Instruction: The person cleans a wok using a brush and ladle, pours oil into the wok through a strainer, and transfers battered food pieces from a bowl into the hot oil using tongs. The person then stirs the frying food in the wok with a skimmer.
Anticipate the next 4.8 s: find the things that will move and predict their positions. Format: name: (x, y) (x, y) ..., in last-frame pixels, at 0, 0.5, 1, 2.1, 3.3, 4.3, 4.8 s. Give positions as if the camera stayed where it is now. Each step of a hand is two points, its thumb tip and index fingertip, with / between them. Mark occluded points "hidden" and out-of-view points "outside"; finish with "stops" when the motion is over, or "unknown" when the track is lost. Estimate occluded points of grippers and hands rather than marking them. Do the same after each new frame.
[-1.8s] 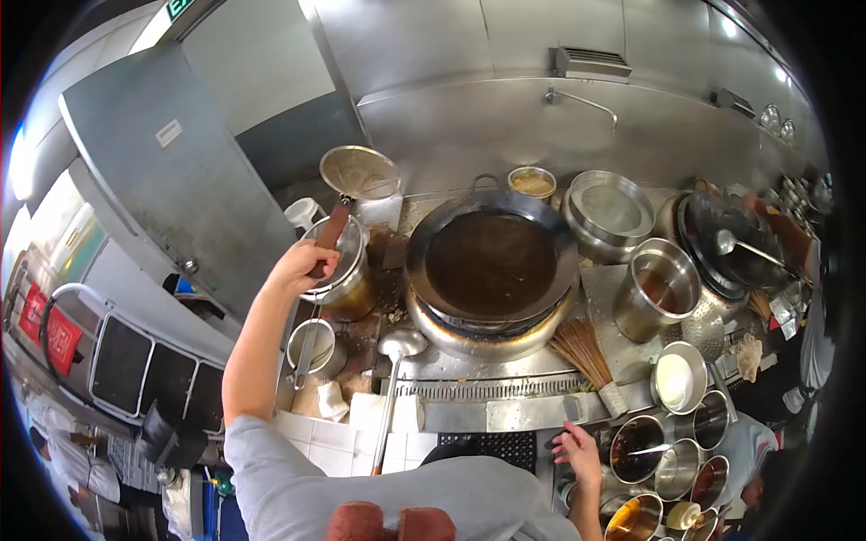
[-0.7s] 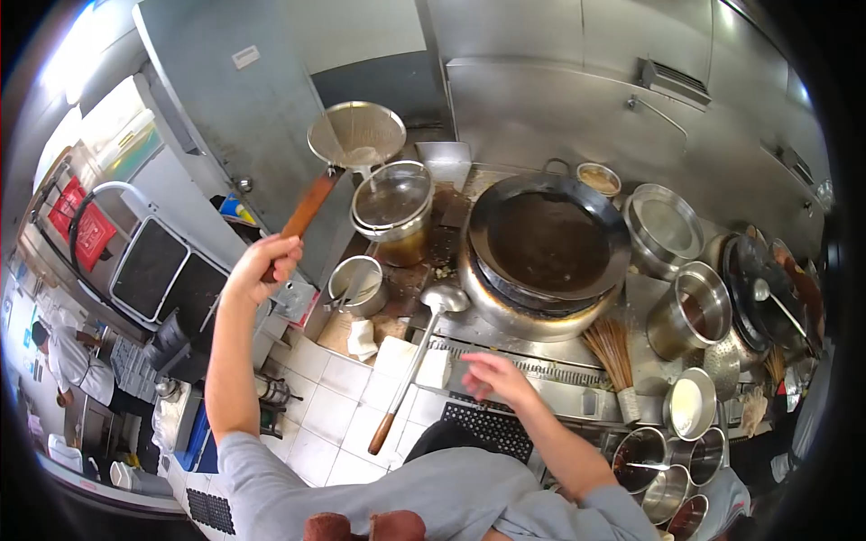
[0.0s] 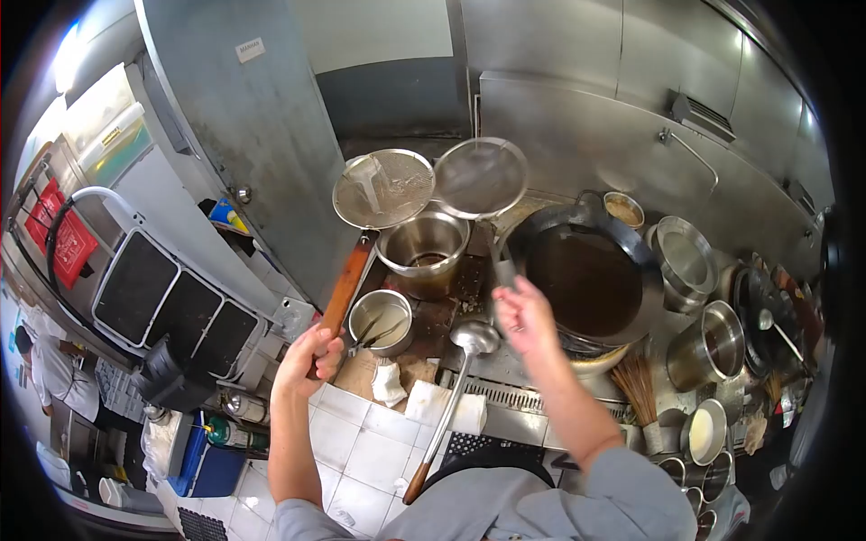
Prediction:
wire skimmer with wooden handle: (376, 206) (415, 223) (412, 229) (410, 257) stops
fine mesh strainer with metal handle: (480, 180) (520, 196) (467, 153) (433, 215) stops
metal tongs with black grips: hidden hidden hidden hidden (560, 440) (580, 444) (581, 476)
left hand: (326, 330)/(337, 331) (360, 327)/(375, 330) (318, 325)/(349, 328) (364, 354)/(352, 361) (538, 466)/(523, 475) (306, 337)/(330, 329) (497, 491)/(525, 469)
right hand: (505, 292)/(509, 278) (574, 212)/(571, 211) (535, 244)/(527, 234) (558, 473)/(559, 460) (561, 448)/(552, 446) (577, 469)/(598, 453) (570, 501)/(585, 492)

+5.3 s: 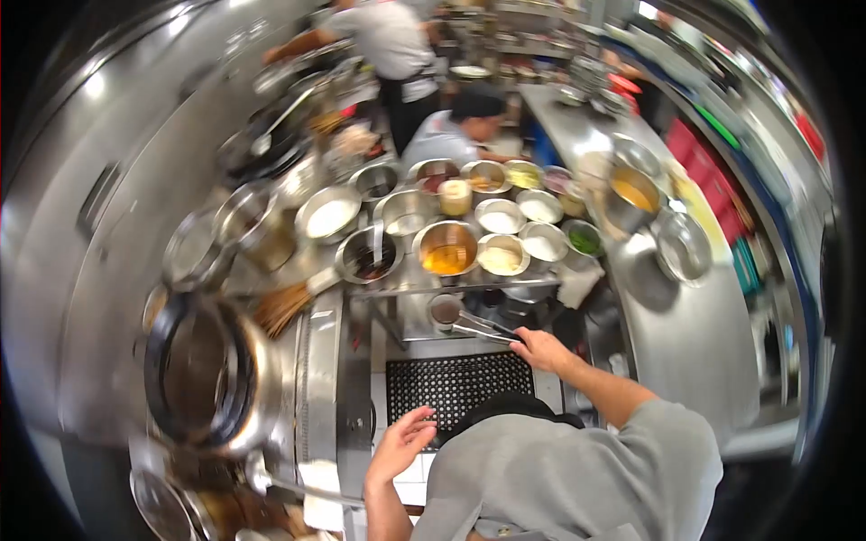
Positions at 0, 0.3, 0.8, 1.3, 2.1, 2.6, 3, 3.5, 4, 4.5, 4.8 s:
metal tongs with black grips: (490, 330) (611, 318) (660, 323) (660, 325) (654, 326) (656, 324) (655, 314) (654, 300) (654, 323) stops
left hand: (432, 431)/(429, 409) (491, 393)/(484, 373) (529, 391)/(515, 377) (461, 445)/(456, 446) (459, 445)/(456, 448) (601, 332)/(594, 331) (802, 307)/(805, 305) (784, 319)/(784, 316) (717, 361)/(713, 352) (766, 331)/(774, 329) (797, 346)/(792, 341)
right hand: (512, 345)/(520, 337) (625, 340)/(626, 333) (662, 348)/(664, 340) (662, 349)/(664, 340) (656, 348)/(662, 339) (655, 348)/(661, 339) (658, 349)/(663, 339) (664, 350)/(668, 339) (656, 342)/(661, 336) stops

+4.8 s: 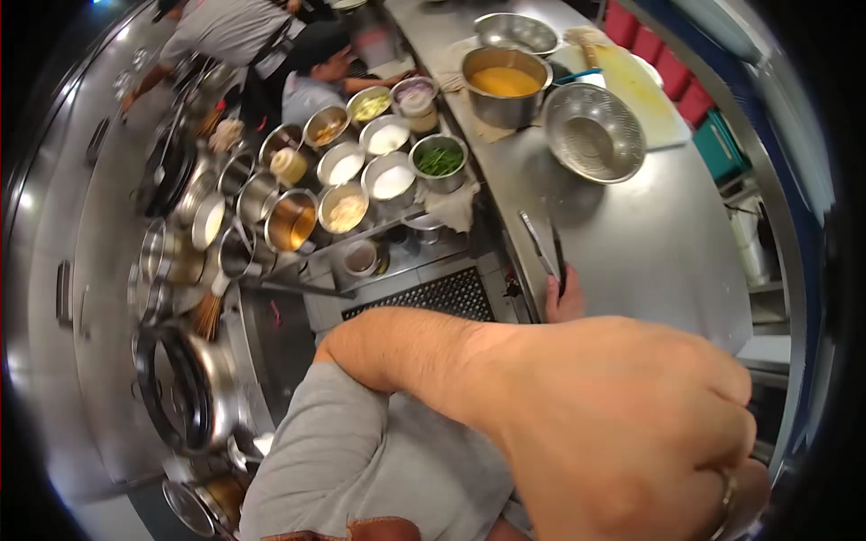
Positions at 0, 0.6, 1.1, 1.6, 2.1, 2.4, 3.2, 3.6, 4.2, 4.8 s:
metal tongs with black grips: (548, 252) (548, 251) (550, 250) (550, 248) (541, 249) (595, 272) (637, 327) stops
small steel bowl of battered food: hidden hidden hidden hidden hidden (720, 177) (720, 177) (720, 177) (696, 182) (618, 260)
left hand: (695, 490)/(691, 461) (681, 515)/(679, 492) (650, 487)/(653, 471) (435, 344)/(419, 353) (361, 343)/(359, 345) (387, 340)/(383, 344) (579, 307)/(575, 305) (665, 186)/(666, 188) (665, 188)/(661, 193) (578, 245)/(579, 246)
right hand: (553, 278)/(566, 264) (553, 279)/(562, 265) (553, 278)/(564, 262) (552, 279)/(563, 265) (545, 280)/(559, 266) (580, 304)/(590, 298) (618, 357)/(625, 352) stops

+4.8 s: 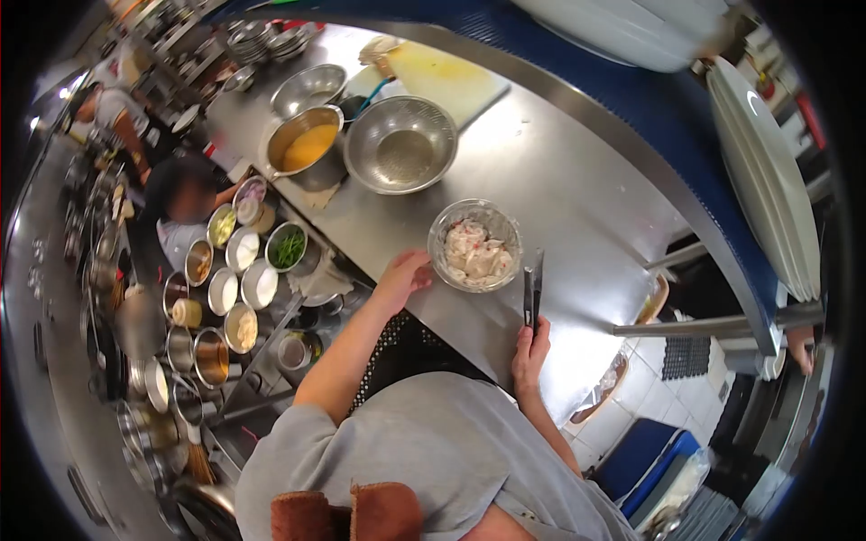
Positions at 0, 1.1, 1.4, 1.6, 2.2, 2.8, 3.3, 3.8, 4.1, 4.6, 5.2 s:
metal tongs with black grips: (532, 292) (212, 468) (214, 522) (209, 540) (186, 534) outside outside (174, 534) outside outside outside
small steel bowl of battered food: (475, 246) (219, 472) (221, 516) (232, 533) outside outside outside outside outside outside outside
battered food piece: hidden hidden hidden hidden hidden hidden outside (190, 540) hidden hidden hidden
left hand: (428, 258)/(432, 256) (244, 492)/(246, 491) (250, 527)/(254, 527) (257, 538)/(258, 538) outside outside outside outside outside outside outside
right hand: (526, 326)/(530, 318) (215, 454)/(203, 452) (204, 508)/(197, 508) (190, 526)/(186, 527) (171, 522)/(170, 521) outside outside (160, 524)/(159, 523) outside outside outside

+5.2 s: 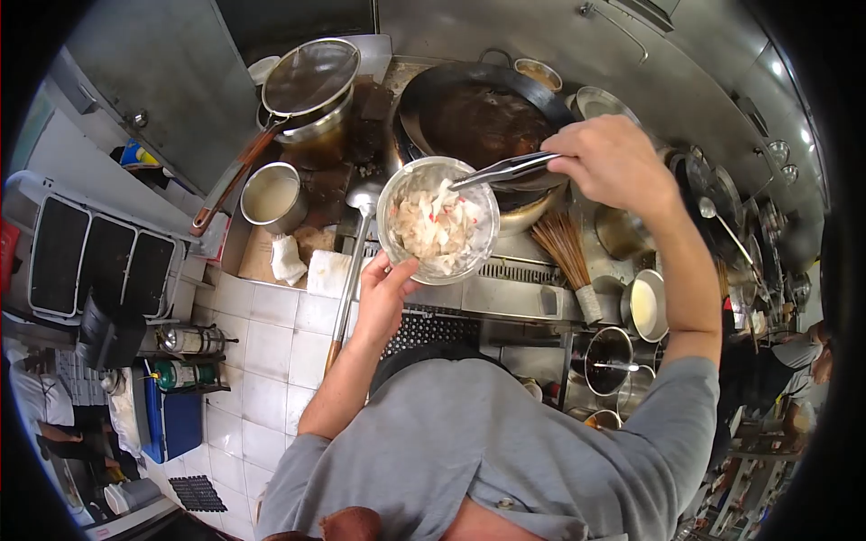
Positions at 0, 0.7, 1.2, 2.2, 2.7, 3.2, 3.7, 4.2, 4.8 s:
metal tongs with black grips: (506, 170) (493, 102) (482, 175) (554, 99) (547, 122) (519, 114) (544, 85) (565, 145) (560, 175)
small steel bowl of battered food: (437, 220) (415, 226) (424, 229) (405, 237) (469, 214) (428, 224) (414, 234) (360, 342) (376, 332)
battered food piece: hidden hidden hidden hidden (484, 142) (496, 121) (515, 99) (526, 148) (531, 163)
left hand: (411, 262)/(414, 244) (392, 270)/(395, 255) (402, 276)/(406, 263) (388, 282)/(390, 267) (440, 255)/(446, 242) (404, 266)/(411, 254) (379, 277)/(389, 262) (323, 384)/(331, 371) (342, 375)/(349, 357)
right hand: (557, 166)/(563, 158) (520, 106)/(521, 101) (531, 184)/(529, 157) (595, 109)/(599, 103) (609, 128)/(607, 117) (545, 117)/(551, 116) (575, 94)/(585, 91) (595, 154)/(603, 146) (579, 186)/(590, 187)

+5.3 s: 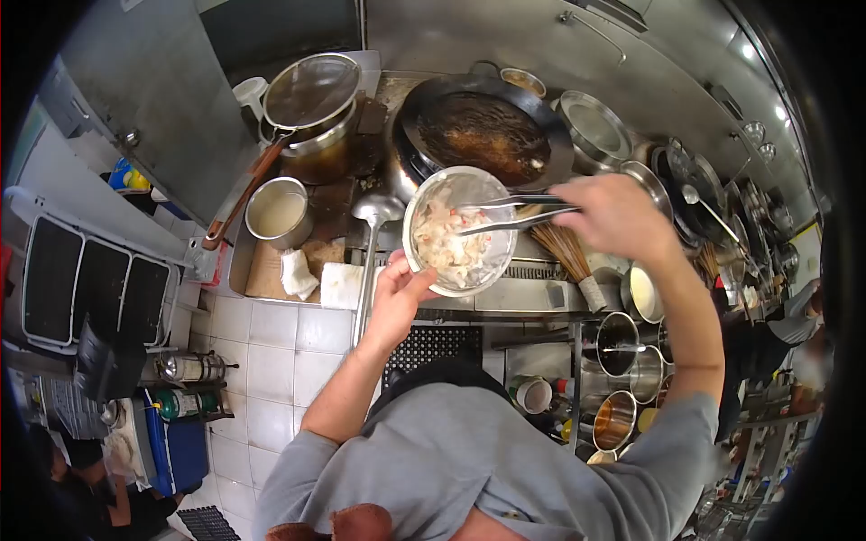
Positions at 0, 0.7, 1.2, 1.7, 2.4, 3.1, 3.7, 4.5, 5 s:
metal tongs with black grips: (517, 212) (502, 115) (533, 64) (506, 213) (557, 151) (528, 200) (561, 141) (560, 146) (516, 135)
small steel bowl of battered food: (460, 231) (433, 207) (423, 215) (481, 232) (442, 212) (464, 210) (444, 211) (415, 202) (440, 197)
left hand: (432, 271)/(438, 259) (416, 243)/(419, 233) (403, 254)/(408, 240) (447, 274)/(455, 267) (411, 247)/(410, 228) (435, 247)/(441, 233) (422, 245)/(423, 233) (397, 239)/(397, 227) (423, 232)/(428, 221)
right hand: (563, 215)/(561, 203) (525, 117)/(526, 114) (568, 74)/(573, 74) (563, 224)/(561, 205) (566, 143)/(567, 137) (567, 203)/(569, 189) (599, 150)/(598, 148) (583, 173)/(591, 170) (564, 136)/(569, 130)

